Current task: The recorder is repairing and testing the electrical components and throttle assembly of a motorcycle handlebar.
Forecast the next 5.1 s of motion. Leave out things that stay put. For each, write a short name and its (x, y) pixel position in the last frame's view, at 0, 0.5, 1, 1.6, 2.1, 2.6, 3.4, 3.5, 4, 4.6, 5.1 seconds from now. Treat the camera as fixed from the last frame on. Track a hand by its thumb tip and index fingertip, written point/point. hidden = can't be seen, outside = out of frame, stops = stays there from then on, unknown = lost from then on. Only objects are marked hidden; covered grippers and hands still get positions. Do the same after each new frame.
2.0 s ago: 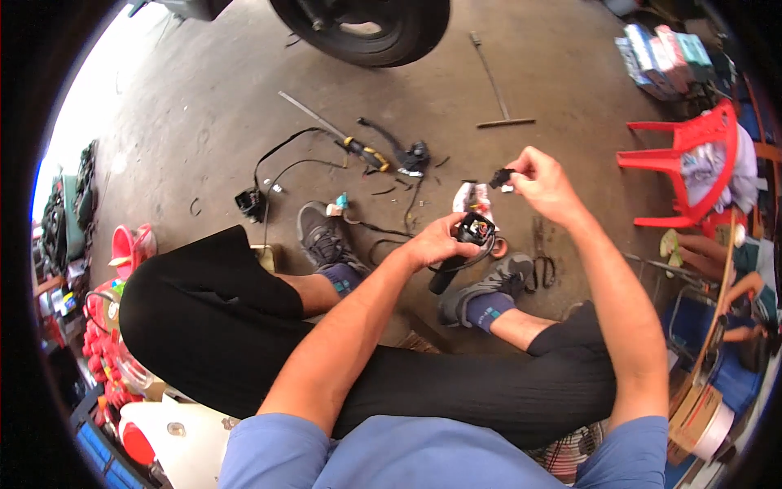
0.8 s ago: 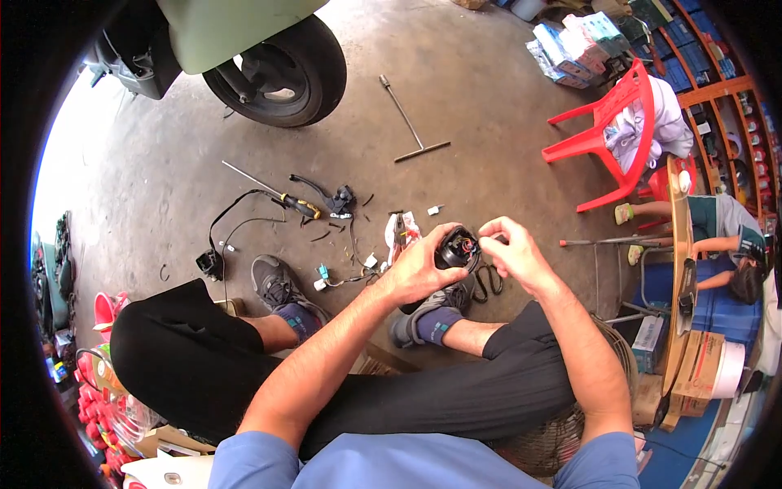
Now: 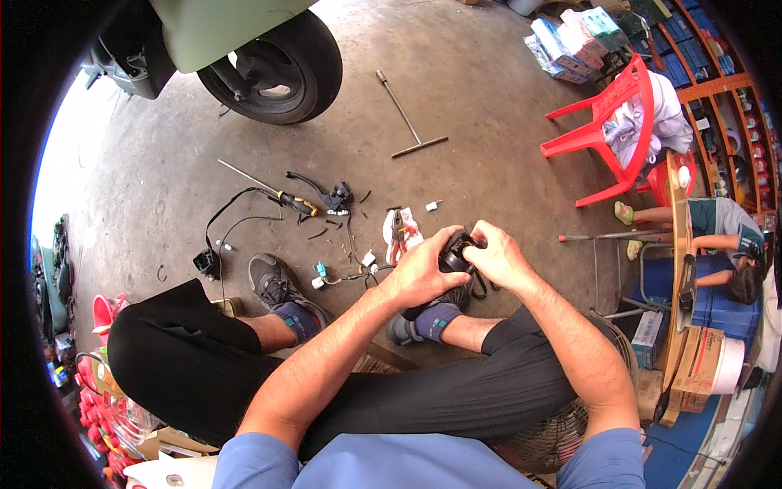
small black plastic cover piece: (468, 243) (468, 243) (468, 243) (497, 225) (490, 228) (490, 225) (473, 231) (470, 233) (462, 236) (468, 232) (464, 241)
right hand: (468, 252)/(476, 241) (468, 251)/(475, 244) (469, 251)/(477, 248) (503, 225)/(493, 215) (499, 222)/(490, 215) (499, 219)/(489, 213) (478, 236)/(476, 226) (474, 237)/(473, 228) (467, 239)/(472, 234) (473, 236)/(477, 231) (466, 247)/(476, 238)

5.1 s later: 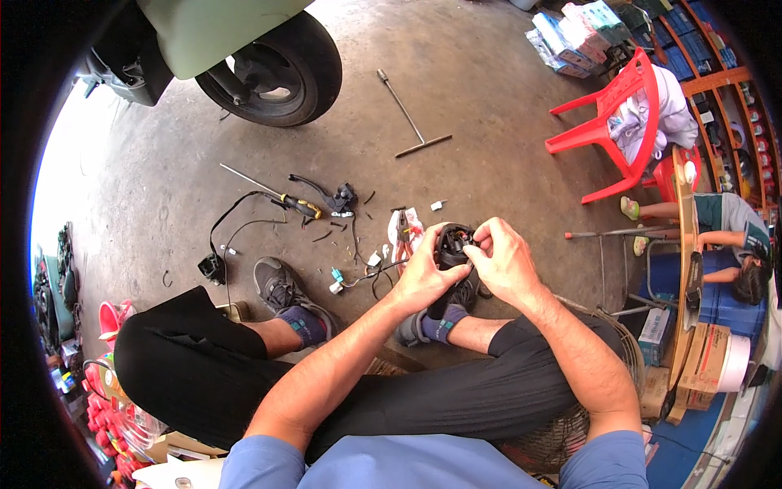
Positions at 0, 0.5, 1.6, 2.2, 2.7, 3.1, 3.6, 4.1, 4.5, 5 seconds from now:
black throttle grip with switch housing: (451, 254) (450, 255) (452, 265) (450, 266) (453, 258) (453, 260) (451, 278) (451, 273) (454, 274) (455, 279)
small black plastic cover piece: (469, 242) (467, 243) (460, 253) (457, 258) (477, 234) (471, 242) (463, 246) stops
left hand: (468, 268)/(455, 227) (469, 269)/(457, 227) (472, 277)/(464, 236) (468, 274)/(459, 233) (469, 272)/(457, 232) (472, 271)/(460, 234) (455, 253)/(458, 241) (450, 249)/(455, 236) (448, 252)/(455, 239) (448, 252)/(459, 244)
right hand: (472, 248)/(482, 240) (470, 250)/(475, 243) (470, 256)/(468, 250) (462, 266)/(465, 256) (485, 236)/(484, 233) (476, 244)/(475, 240) (475, 246)/(475, 242) (474, 251)/(483, 245) (473, 250)/(483, 240) (469, 251)/(470, 239)

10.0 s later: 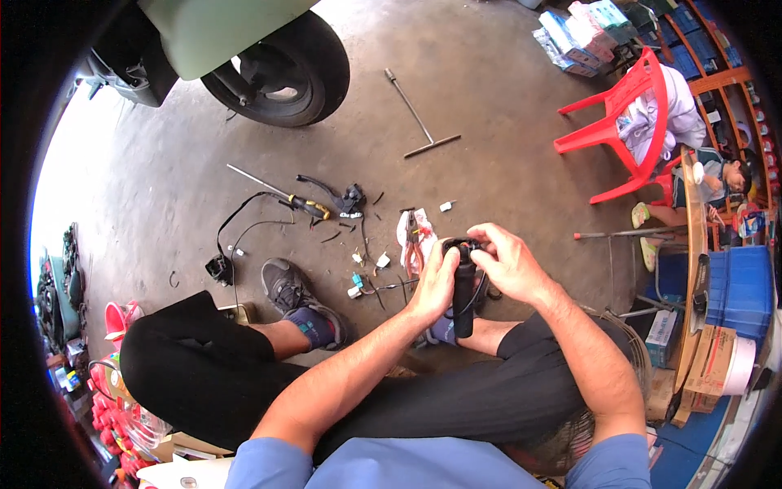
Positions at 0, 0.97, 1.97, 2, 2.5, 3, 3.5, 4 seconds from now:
black throttle grip with switch housing: (464, 284) (294, 223) (324, 247) (329, 248) (396, 272) (405, 293) (413, 297) (414, 299)
small metal screw: hidden hidden hidden hidden (429, 231) (412, 261) hidden hidden
left hand: (453, 248)/(457, 242) (271, 184)/(288, 190) (307, 210)/(319, 210) (312, 211)/(324, 211) (386, 238)/(397, 235) (404, 253)/(405, 255) (412, 259)/(412, 256) (418, 262)/(417, 259)
right hand: (478, 255)/(475, 236) (391, 239)/(391, 237) (384, 221)/(386, 220) (387, 217)/(388, 217) (435, 230)/(434, 227) (423, 262)/(424, 257) (426, 266)/(428, 260) (433, 267)/(433, 262)

